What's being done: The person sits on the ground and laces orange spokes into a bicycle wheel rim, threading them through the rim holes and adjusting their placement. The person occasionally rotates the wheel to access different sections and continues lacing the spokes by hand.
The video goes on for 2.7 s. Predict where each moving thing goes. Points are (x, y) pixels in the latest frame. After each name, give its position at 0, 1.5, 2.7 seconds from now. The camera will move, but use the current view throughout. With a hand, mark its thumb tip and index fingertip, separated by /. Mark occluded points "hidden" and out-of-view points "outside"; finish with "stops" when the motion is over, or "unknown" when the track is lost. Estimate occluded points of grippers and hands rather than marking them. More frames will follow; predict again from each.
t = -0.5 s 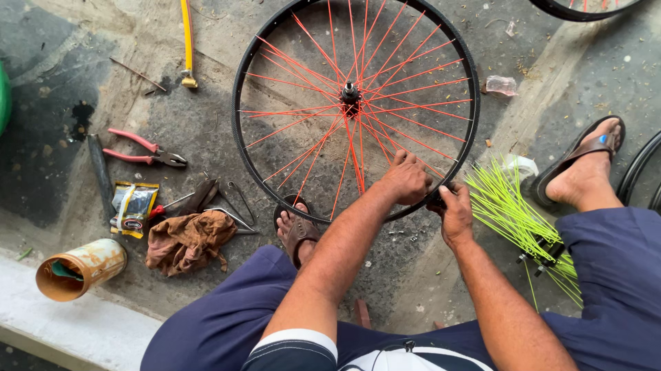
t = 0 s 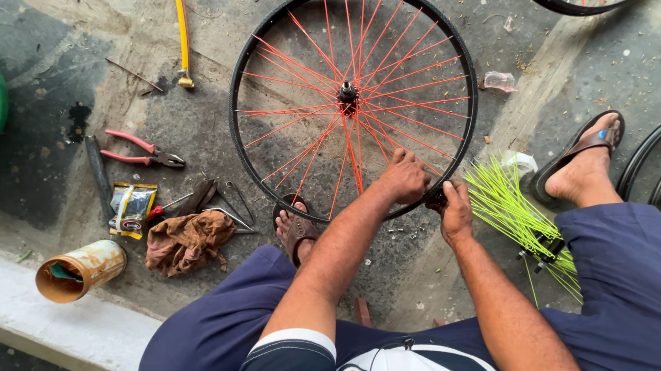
black bicycle wheel with orange spokes: (352, 102) (347, 106) (339, 111)
left hand: (428, 188)/(422, 188) (441, 189)/(427, 185) (424, 177)/(424, 179)
right hand: (449, 185)/(443, 183) (449, 174)/(451, 168) (433, 189)/(430, 180)

